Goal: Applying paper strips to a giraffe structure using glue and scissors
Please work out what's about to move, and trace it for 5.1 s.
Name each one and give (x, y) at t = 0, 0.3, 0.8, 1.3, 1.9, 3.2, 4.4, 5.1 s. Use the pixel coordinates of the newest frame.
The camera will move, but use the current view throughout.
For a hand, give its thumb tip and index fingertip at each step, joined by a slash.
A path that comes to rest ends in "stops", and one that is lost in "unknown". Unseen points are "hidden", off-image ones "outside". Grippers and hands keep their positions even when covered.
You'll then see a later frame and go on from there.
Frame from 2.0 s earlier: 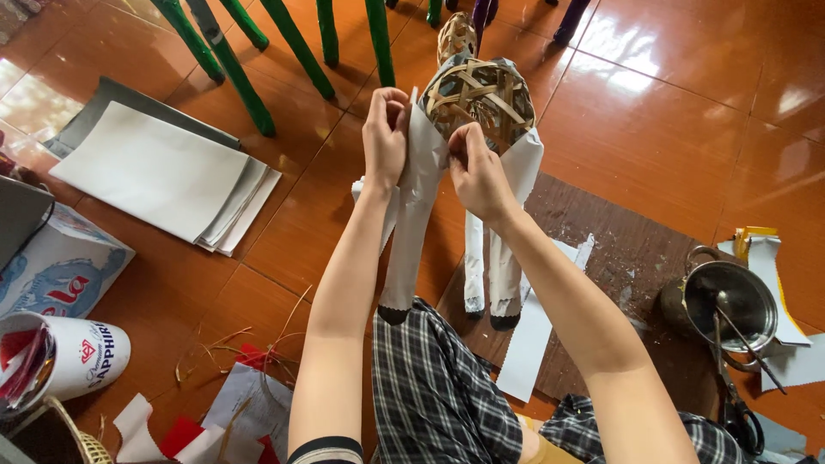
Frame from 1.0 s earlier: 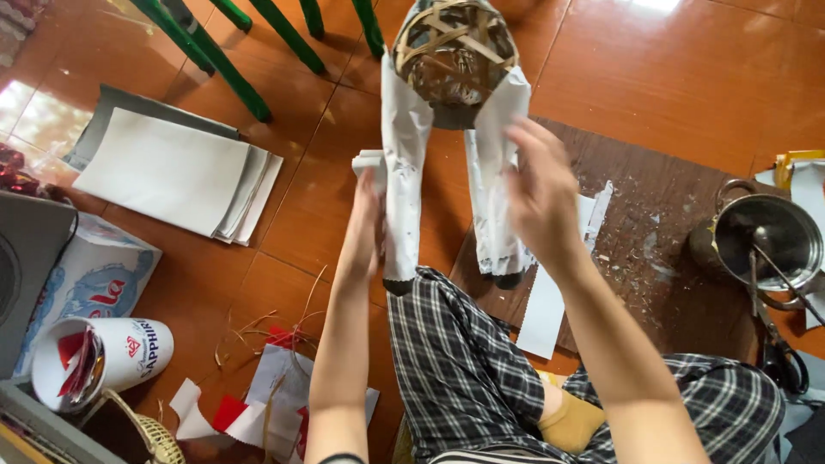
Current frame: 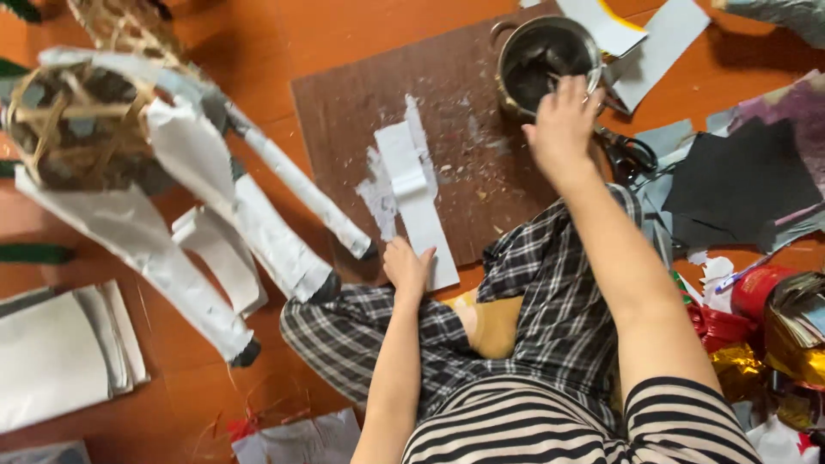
long white paper strip: (415, 204) (416, 200) (414, 195) (412, 199) (407, 204) (402, 193) (403, 187) (400, 221)
thin glue brush sticks: (580, 85) (572, 87) (557, 84) (562, 107) (407, 190) (464, 282) (393, 142) (532, 124)
left hand: (432, 247)/(402, 244) (433, 250)/(407, 244) (427, 245)/(412, 246) (424, 242)/(405, 236) (422, 244)/(407, 241) (404, 233)/(410, 233) (411, 229)/(413, 228) (412, 247)/(419, 240)
right hand: (526, 125)/(555, 98) (583, 121)/(585, 106) (560, 104)/(561, 113) (567, 130)/(561, 119) (452, 212)/(433, 187) (499, 316)/(485, 289) (422, 169)/(418, 153) (551, 122)/(530, 121)

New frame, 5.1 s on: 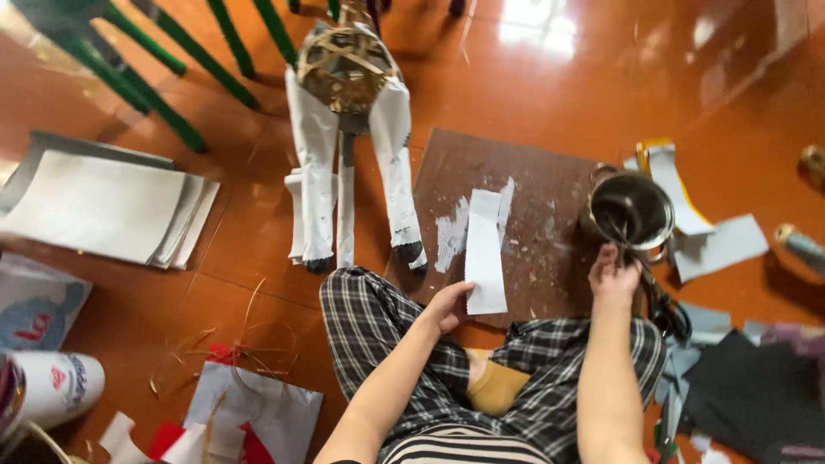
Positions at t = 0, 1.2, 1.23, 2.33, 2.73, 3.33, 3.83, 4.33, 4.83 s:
bamboo giraffe frame with paper-covered legs: (352, 129) (360, 126) (358, 124) (388, 151) (377, 136) (373, 126) (372, 123) (367, 124) (357, 125)
long white paper strip: (485, 251) (482, 230) (476, 222) (444, 178) (435, 154) (407, 139) (381, 135) (375, 135) (356, 146)
thin glue brush sticks: (621, 245) (600, 214) stops
left hand: (477, 281)/(483, 281) (363, 227)/(388, 231) (359, 228)/(389, 238) (359, 193)/(370, 194) (365, 161)/(355, 169) (372, 136)/(378, 141) (367, 134)/(367, 159) (346, 130)/(361, 145) (326, 137)/(350, 142)
right hand: (639, 251)/(620, 242) (489, 223)/(492, 214) (482, 218)/(485, 209) (459, 162)/(453, 150) (405, 145)/(405, 142) (410, 141)/(412, 148) (388, 132)/(388, 144) (364, 169)/(371, 150) (367, 162)/(372, 152)

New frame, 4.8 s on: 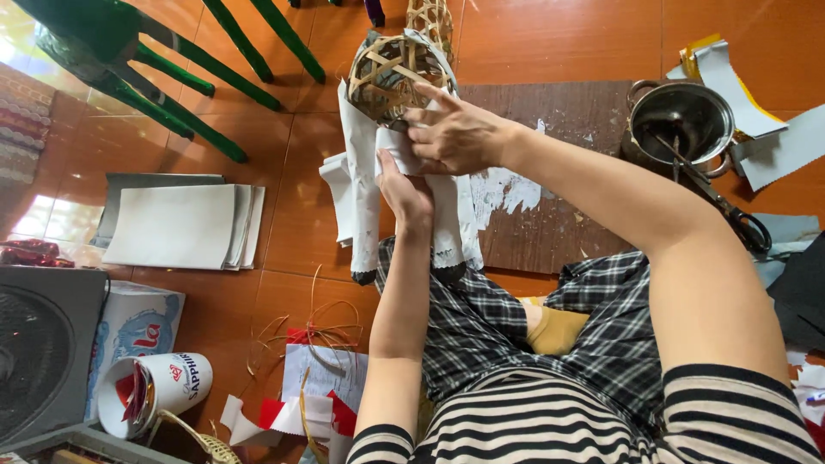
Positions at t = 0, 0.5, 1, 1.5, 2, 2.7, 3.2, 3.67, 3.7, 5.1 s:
long white paper strip: (402, 144) (431, 123) (459, 111) (441, 125) (443, 124) (439, 125) (441, 125) (437, 101) stops
folded white paper strip: hidden hidden hidden hidden hidden hidden hidden (336, 197) (335, 198) (323, 219)
left hand: (377, 143)/(398, 143) (417, 132)/(430, 143) (465, 154)/(454, 104) (469, 149)/(446, 110) (468, 154)/(440, 112) (485, 213)/(444, 171) (353, 246)/(376, 223) (325, 239)/(323, 224) (324, 244)/(323, 234) (311, 225)/(316, 220)
right hand: (418, 160)/(421, 148) (455, 99)/(439, 97) (472, 115)/(466, 132) (450, 108)/(457, 105) (446, 90)/(447, 97) (427, 103)/(424, 34) (433, 242)/(471, 182) (517, 225)/(509, 194) (517, 236)/(511, 212) (518, 311)/(524, 311)

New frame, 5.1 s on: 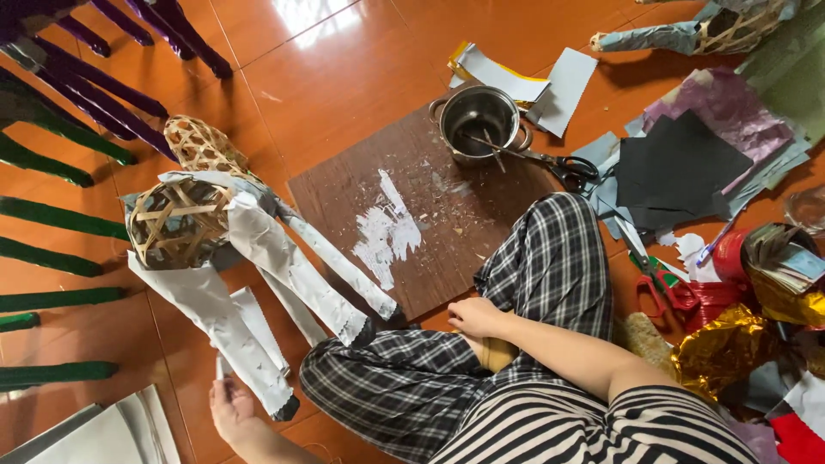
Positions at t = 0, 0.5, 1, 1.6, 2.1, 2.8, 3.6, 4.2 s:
folded white paper strip: (222, 371) (69, 369) (471, 280) (467, 307) (427, 273) (434, 250) (459, 277) (468, 286)
red-handled scissors: (651, 273) (651, 273) (651, 273) (651, 273) (651, 273) (622, 252) (533, 304) (518, 257)
left hand: (211, 386)/(214, 378) (67, 419)/(40, 415) (458, 313)/(451, 298) (436, 268)/(427, 249) (419, 264)/(411, 255) (442, 245)/(424, 219) (466, 288)/(462, 261) (473, 298)/(471, 278)
right hand: (451, 321)/(455, 317) (440, 318)/(441, 315) (457, 280)/(452, 281) (466, 344)/(466, 344) (623, 285)/(632, 258) (621, 274)/(609, 258) (565, 303)/(514, 319) (504, 293)/(494, 260)

